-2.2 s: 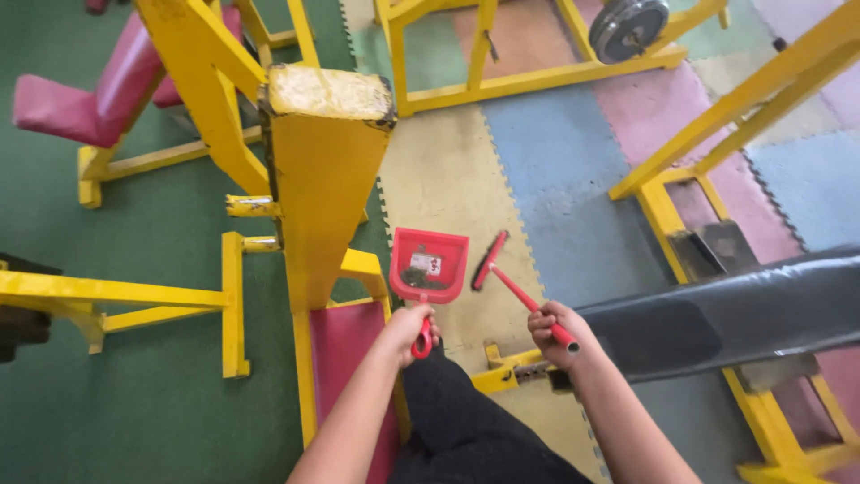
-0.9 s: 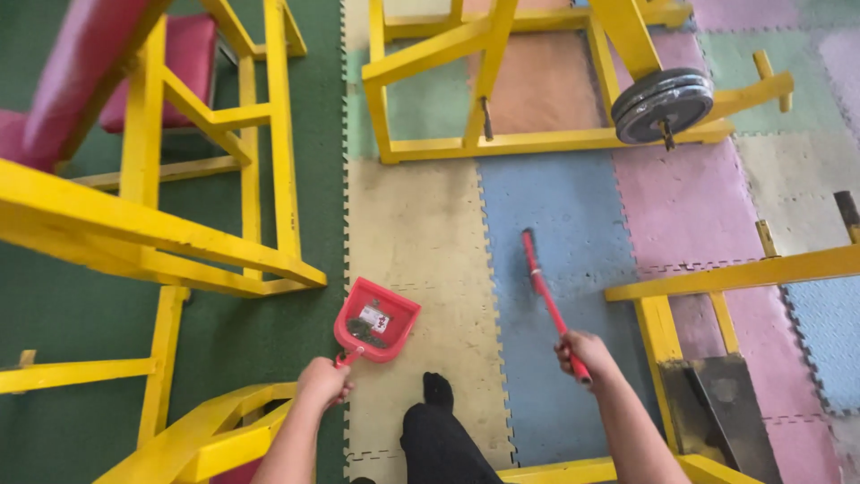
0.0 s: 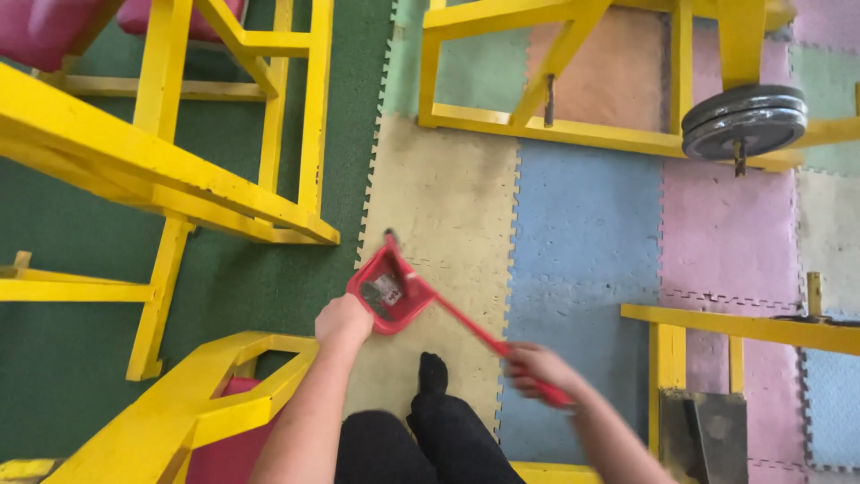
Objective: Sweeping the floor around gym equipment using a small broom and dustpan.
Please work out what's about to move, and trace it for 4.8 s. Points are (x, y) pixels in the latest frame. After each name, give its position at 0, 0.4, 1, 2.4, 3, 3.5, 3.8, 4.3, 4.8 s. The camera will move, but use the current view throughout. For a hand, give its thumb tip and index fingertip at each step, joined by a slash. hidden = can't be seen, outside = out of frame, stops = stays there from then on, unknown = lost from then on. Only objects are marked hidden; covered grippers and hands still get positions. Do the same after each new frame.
red dustpan: (390, 292) (386, 258) (386, 196) (387, 47) (378, 31) (380, 37) (378, 29) (387, 32) outside
small red broom: (461, 317) (540, 256) (435, 202) (466, 71) (559, 74) (407, 83) (459, 52) (424, 66) outside
left hand: (360, 304)/(357, 309) (364, 275)/(361, 277) (366, 197)/(357, 200) (361, 48)/(358, 54) (357, 29)/(357, 36) (358, 41)/(356, 48) (356, 29)/(357, 37) (369, 30)/(367, 35) (364, 6)/(359, 17)
right hand: (509, 352)/(496, 344) (539, 295)/(537, 294) (470, 231)/(465, 229) (507, 79)/(509, 81) (552, 92)/(553, 97) (414, 115)/(410, 114) (478, 80)/(472, 84) (437, 93)/(433, 96) (453, 22)/(448, 23)

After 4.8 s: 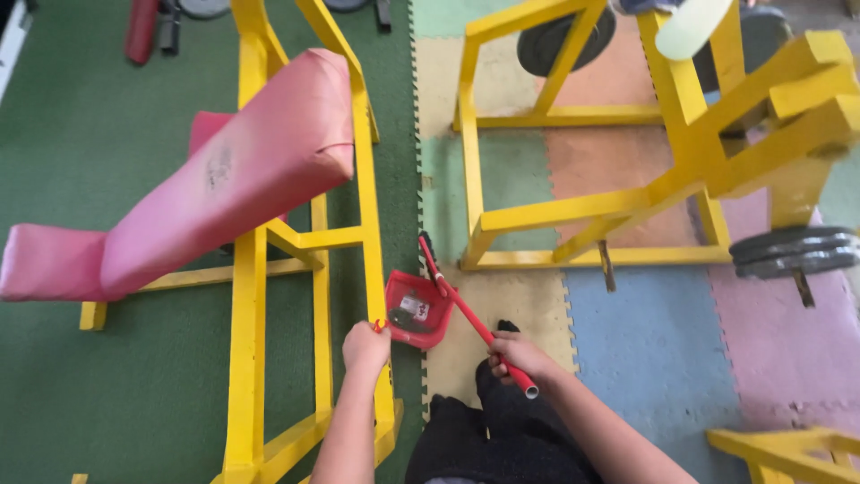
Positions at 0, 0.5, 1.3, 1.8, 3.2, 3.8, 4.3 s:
red dustpan: (417, 309) (375, 279) (356, 221) (363, 229) (394, 202) (414, 227) (419, 235)
small red broom: (469, 313) (422, 259) (405, 163) (410, 259) (419, 197) (453, 244) (457, 222)
left hand: (387, 329)/(380, 335) (372, 302)/(368, 306) (355, 250)/(347, 257) (363, 245)/(354, 252) (386, 225)/(367, 222) (421, 244)/(401, 237) (418, 239)/(399, 235)
right hand: (490, 348)/(482, 340) (452, 289)/(443, 287) (424, 180)/(422, 175) (436, 274)/(425, 268) (438, 222)/(436, 221) (477, 253)/(468, 252) (477, 244)/(477, 251)

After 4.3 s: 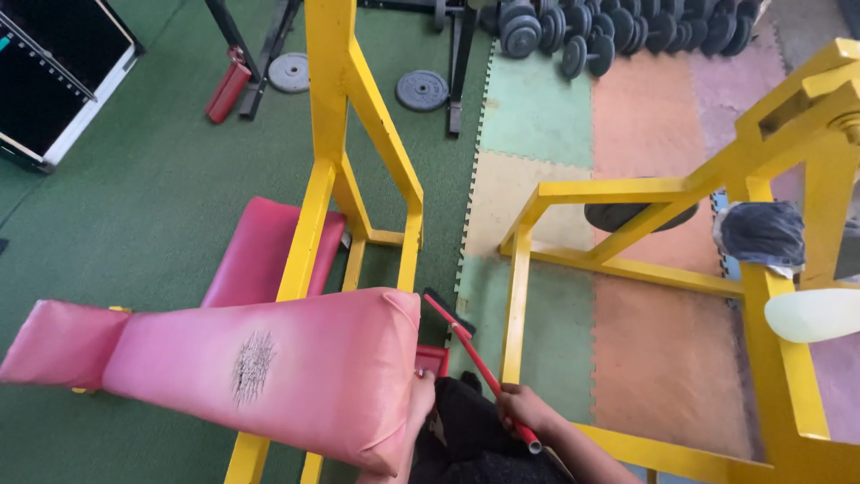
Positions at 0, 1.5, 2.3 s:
red dustpan: (431, 362) (428, 301) (453, 281)
small red broom: (478, 363) (479, 302) (505, 309)
left hand: (428, 369)/(408, 355) (437, 368)/(421, 354) (479, 288)/(467, 294)
right hand: (499, 399)/(496, 406) (492, 331)/(495, 334) (519, 355)/(519, 352)

